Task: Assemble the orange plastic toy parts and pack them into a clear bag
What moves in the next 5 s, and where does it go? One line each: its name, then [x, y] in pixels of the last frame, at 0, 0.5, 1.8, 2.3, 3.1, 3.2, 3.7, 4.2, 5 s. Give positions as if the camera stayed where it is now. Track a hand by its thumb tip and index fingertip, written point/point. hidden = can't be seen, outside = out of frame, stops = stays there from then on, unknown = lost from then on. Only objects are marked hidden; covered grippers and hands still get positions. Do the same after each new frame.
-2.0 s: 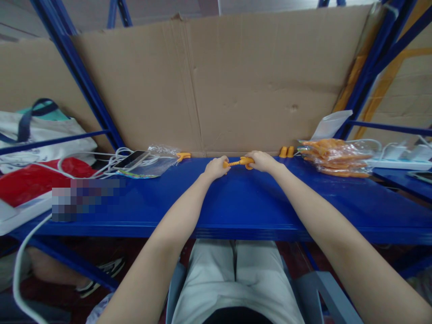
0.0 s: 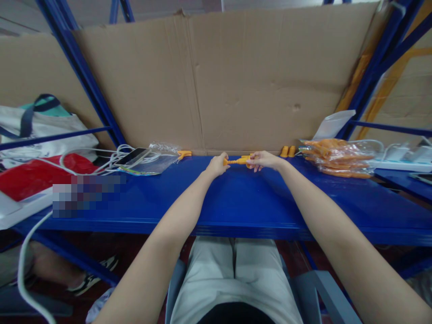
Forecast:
orange T-shaped corkscrew piece: [187, 154] [187, 154] [187, 154] [187, 154] [187, 154] [187, 154] [187, 154] [190, 155] [206, 164]
left hand: [228, 167]/[228, 160] [229, 168]/[228, 161] [228, 167]/[228, 161] [226, 166]/[226, 156] [203, 163]/[194, 157] [201, 163]/[192, 157] [194, 163]/[183, 160] [196, 163]/[194, 162] [208, 165]/[208, 159]
right hand: [242, 160]/[247, 163] [243, 161]/[248, 164] [242, 157]/[245, 161] [243, 163]/[244, 165] [237, 163]/[244, 159] [237, 162]/[242, 159] [242, 169]/[237, 170] stops

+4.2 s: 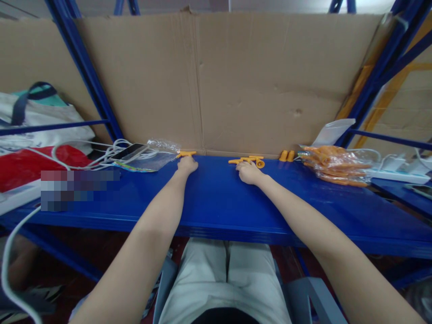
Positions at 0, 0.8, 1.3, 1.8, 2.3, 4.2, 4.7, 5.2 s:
orange T-shaped corkscrew piece: [188, 154] [205, 164] [202, 162] [214, 165] stops
orange plastic cone cap: [291, 156] [291, 156] [291, 156] [291, 156] [291, 156] [281, 154] [275, 157] [274, 154]
orange plastic cone cap: [283, 156] [283, 156] [283, 156] [283, 156] [283, 156] [283, 156] [271, 164] [275, 164]
left hand: [194, 163]/[193, 161] [207, 165]/[207, 159] [199, 165]/[202, 158] [208, 166]/[210, 164] [212, 167]/[212, 166] stops
right hand: [241, 172]/[236, 172] [241, 172]/[235, 172] [241, 172]/[236, 172] [241, 172]/[236, 172] [257, 156]/[255, 154] [278, 157]/[282, 152] [271, 161]/[274, 160] unknown

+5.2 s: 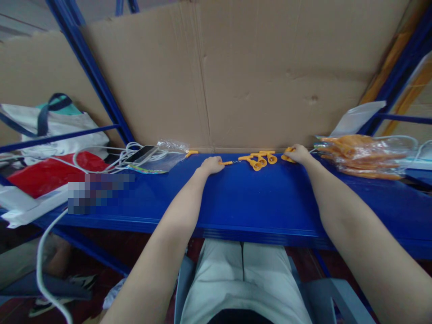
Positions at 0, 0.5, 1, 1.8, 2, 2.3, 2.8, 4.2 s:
orange T-shaped corkscrew piece: [227, 163] [226, 163] [227, 158] [235, 158] [235, 158] [239, 158] stops
orange plastic cone cap: [287, 147] [286, 143] [281, 139] [264, 158] stops
orange plastic cone cap: [291, 158] [304, 157] stops
left hand: [222, 165]/[221, 164] [222, 165]/[221, 164] [222, 163]/[222, 158] [230, 162]/[232, 155] [231, 162]/[232, 155] [237, 163]/[239, 157] [242, 165]/[244, 156] [242, 165]/[243, 158]

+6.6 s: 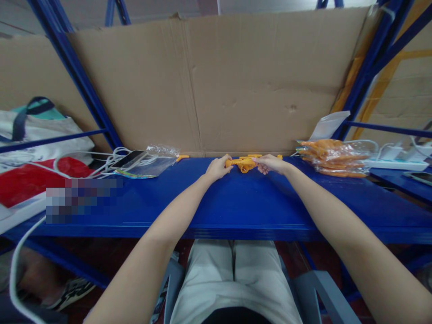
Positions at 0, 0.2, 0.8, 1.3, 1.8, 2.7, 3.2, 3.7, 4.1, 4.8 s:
left hand: [231, 167]/[231, 161] [231, 167]/[232, 161] [234, 167]/[233, 162] [230, 167]/[231, 159] [230, 163]/[231, 157] [240, 167]/[238, 160] [237, 166]/[239, 160] [240, 168]/[236, 161] [241, 168]/[239, 162] [237, 165]/[239, 159]
right hand: [248, 158]/[256, 167] [249, 158]/[253, 165] [248, 157]/[250, 163] [246, 158]/[250, 163] [248, 154]/[253, 160] [259, 152]/[255, 159] [256, 153]/[254, 162] [251, 152]/[255, 161] [256, 150]/[254, 159] [255, 155]/[254, 161]

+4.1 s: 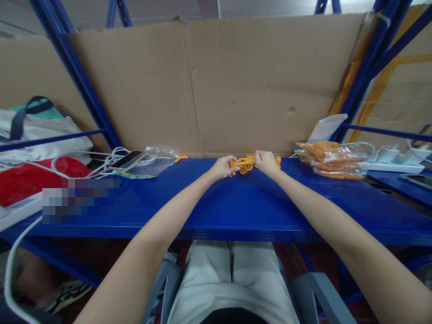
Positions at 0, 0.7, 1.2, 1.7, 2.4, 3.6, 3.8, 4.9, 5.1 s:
orange T-shaped corkscrew piece: [234, 164] [235, 158] [232, 164] [235, 162] [234, 161] [231, 163] [232, 163] [232, 160] [228, 157]
left hand: [240, 169]/[238, 163] [236, 166]/[238, 160] [239, 169]/[237, 163] [241, 167]/[239, 162] [237, 165]/[237, 160] [238, 164]/[234, 162] [240, 164]/[236, 162] [237, 162]/[235, 159] [231, 160]/[231, 157]
right hand: [254, 151]/[253, 160] [253, 157]/[252, 162] [251, 152]/[253, 161] [257, 149]/[254, 158] [256, 152]/[253, 162] [250, 153]/[253, 163] [253, 151]/[255, 161] [251, 152]/[250, 163] [244, 156]/[246, 160]

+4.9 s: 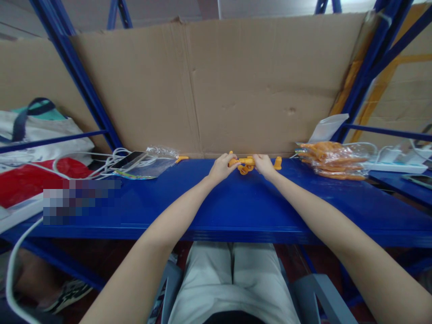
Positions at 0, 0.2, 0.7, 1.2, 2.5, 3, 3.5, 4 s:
orange plastic cone cap: [248, 161] [243, 161] [248, 161] [241, 169] [236, 171] stops
orange T-shaped corkscrew piece: [182, 158] [182, 158] [182, 158] [182, 158] [214, 166] [211, 164] [212, 167] [215, 170]
orange plastic cone cap: [278, 163] [278, 163] [278, 163] [278, 163] [278, 163] [274, 162] [271, 162] [263, 164]
left hand: [238, 163]/[236, 159] [232, 161]/[231, 158] [213, 161]/[216, 150] [187, 166]/[178, 160] [216, 167]/[219, 166] [208, 169]/[213, 163] [208, 168]/[212, 162] [208, 172]/[215, 167]
right hand: [252, 153]/[251, 163] [244, 156]/[247, 161] [248, 163]/[246, 158] [249, 168]/[243, 156] [246, 170]/[242, 166] [272, 158]/[273, 150] [266, 166]/[270, 155] [259, 168]/[262, 166]

